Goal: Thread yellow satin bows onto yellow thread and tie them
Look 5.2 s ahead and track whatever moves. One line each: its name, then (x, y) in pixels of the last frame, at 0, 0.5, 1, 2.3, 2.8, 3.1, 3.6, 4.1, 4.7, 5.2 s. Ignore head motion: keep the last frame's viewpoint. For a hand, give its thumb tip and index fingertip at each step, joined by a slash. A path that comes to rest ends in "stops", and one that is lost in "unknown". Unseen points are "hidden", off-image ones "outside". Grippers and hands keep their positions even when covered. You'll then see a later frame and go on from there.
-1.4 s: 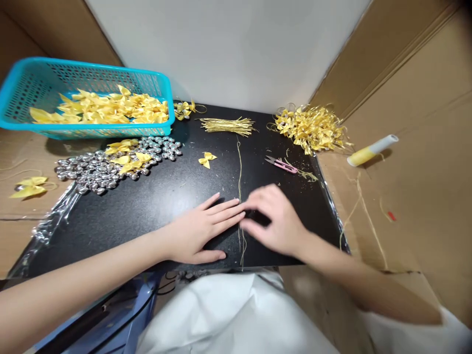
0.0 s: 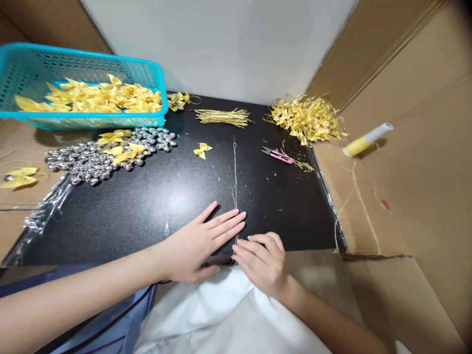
yellow thread with needle: (236, 204) (236, 203) (234, 159) stops
pink thread snips: (280, 155) (280, 155) (280, 155) (278, 154) (251, 173) (251, 176) (254, 178) (271, 160) (248, 169) (255, 163)
left hand: (214, 264)/(245, 228) (220, 267)/(248, 226) (249, 162)/(236, 180) (246, 161)/(243, 177) (234, 160)/(233, 174) (234, 160)/(234, 174) (236, 160)/(236, 175) stops
right hand: (237, 253)/(233, 251) (235, 246)/(232, 249) (248, 161)/(247, 164) (279, 153)/(279, 159) (252, 160)/(248, 182) (250, 162)/(249, 189) (248, 166)/(250, 188) (269, 152)/(263, 173) (251, 166)/(248, 188) (269, 153)/(257, 173)

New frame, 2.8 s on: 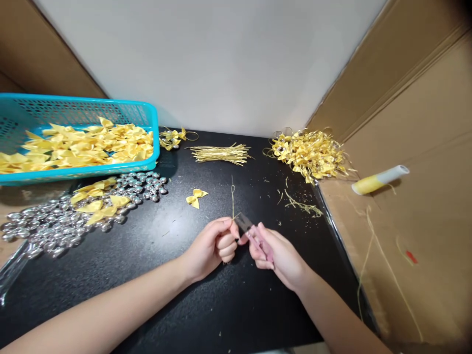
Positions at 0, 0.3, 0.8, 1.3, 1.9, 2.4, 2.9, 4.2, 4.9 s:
yellow thread with needle: (233, 214) (234, 214) (234, 214) (235, 215) (234, 216) (235, 216) (233, 217) (236, 221) (232, 225)
pink thread snips: (254, 238) (255, 241) (258, 242) (278, 221) (250, 231) (259, 226) (268, 225) (341, 212) (344, 221)
left hand: (234, 221)/(233, 239) (234, 219)/(234, 238) (237, 221)/(236, 239) (241, 223)/(239, 241) (241, 222)/(240, 242) (239, 225)/(238, 245) (239, 225)/(236, 244) (246, 233)/(242, 254) (250, 239)/(254, 264)
right hand: (256, 221)/(251, 244) (253, 224)/(252, 252) (251, 225)/(253, 252) (275, 211)/(268, 232) (254, 228)/(250, 251) (275, 210)/(261, 232) (292, 203)/(283, 208) (320, 213)/(330, 201) (252, 238)/(245, 248)

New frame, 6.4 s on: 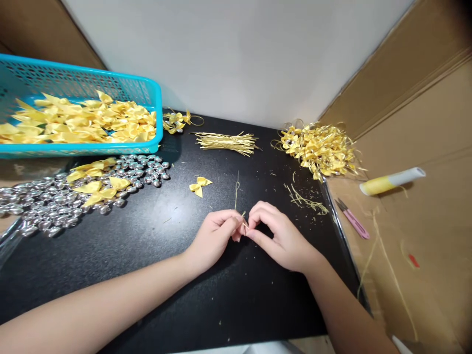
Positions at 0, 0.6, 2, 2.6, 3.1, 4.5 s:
yellow thread with needle: (237, 210) (237, 213) (237, 211) (238, 211) (237, 210) (249, 218)
left hand: (239, 223)/(241, 237) (239, 229)/(229, 246) (241, 229)/(234, 246) (242, 227)/(238, 244) (242, 227)/(238, 242) (255, 217)/(248, 227)
right hand: (247, 231)/(253, 236) (248, 219)/(252, 229) (247, 229)/(250, 230) (248, 224)/(250, 233) (252, 230)/(253, 227) (260, 210)/(258, 213)

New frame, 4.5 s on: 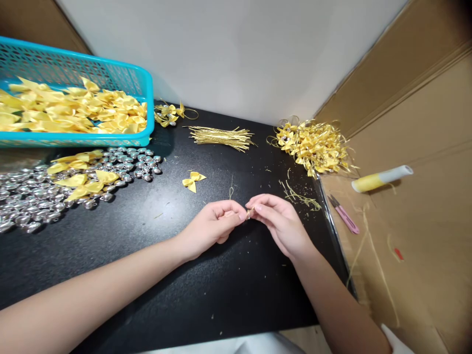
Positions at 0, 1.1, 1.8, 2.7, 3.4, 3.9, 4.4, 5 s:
yellow thread with needle: (243, 213) (245, 215) (244, 218) (243, 216) (245, 217) (244, 216) (243, 218) (236, 222)
left hand: (249, 213)/(242, 223) (250, 217)/(241, 224) (242, 223)/(252, 221) (249, 216)/(240, 228) (253, 220)/(248, 232) (248, 213)/(249, 229) (245, 217)/(252, 222) (241, 211)/(244, 208)
right hand: (254, 205)/(252, 208) (255, 214)/(259, 200) (255, 217)/(261, 204) (247, 219)/(246, 218) (251, 223)/(246, 208) (246, 225)/(242, 217) (248, 219)/(250, 223) (245, 223)/(244, 224)

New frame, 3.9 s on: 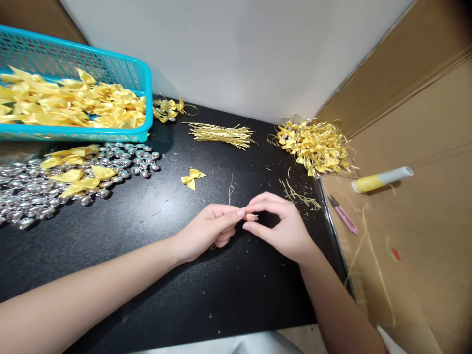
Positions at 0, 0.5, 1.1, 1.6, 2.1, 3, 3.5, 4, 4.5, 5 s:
yellow thread with needle: (243, 215) (243, 217) (236, 221) (238, 216) (240, 214) (240, 214) (245, 215) (249, 215) (250, 215) (238, 216)
left hand: (248, 212)/(249, 228) (245, 216)/(251, 221) (241, 209)/(243, 207) (241, 206)/(243, 204) (242, 206)/(242, 204) (241, 205)/(240, 204) (246, 213)/(243, 215) (250, 215)/(241, 224) (251, 216)/(241, 225) (250, 218)/(247, 229)
right hand: (245, 224)/(242, 216) (248, 218)/(250, 222) (244, 222)/(244, 223) (237, 222)/(238, 218) (248, 216)/(247, 214) (256, 217)/(252, 210) (263, 214)/(254, 211) (264, 212)/(257, 210) (266, 211)/(257, 208) (256, 222)/(247, 221)

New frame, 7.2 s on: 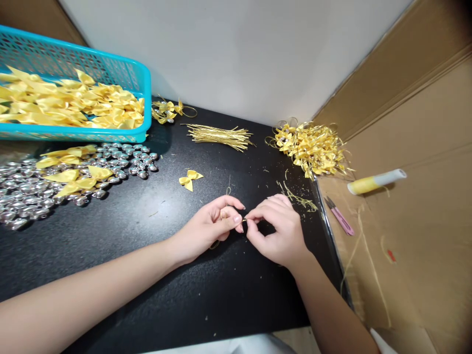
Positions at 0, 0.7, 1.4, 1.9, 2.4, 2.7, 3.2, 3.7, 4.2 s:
yellow thread with needle: (242, 219) (242, 220) (243, 222) (242, 221) (236, 238) (220, 251) (233, 270) (225, 274) (209, 191)
left hand: (244, 216)/(241, 211) (246, 216)/(243, 212) (247, 219)/(240, 214) (246, 219)/(235, 217) (253, 248)/(248, 240) (258, 346)/(260, 330) (222, 213)/(220, 222) (223, 194)/(226, 186) (135, 48)/(162, 72)
right hand: (252, 219)/(251, 226) (251, 219)/(251, 227) (250, 221)/(249, 232) (252, 220)/(251, 231) (254, 224)/(251, 229) (234, 199)/(238, 196) (230, 185)/(228, 190) (220, 188)/(224, 197) (231, 219)/(235, 238)

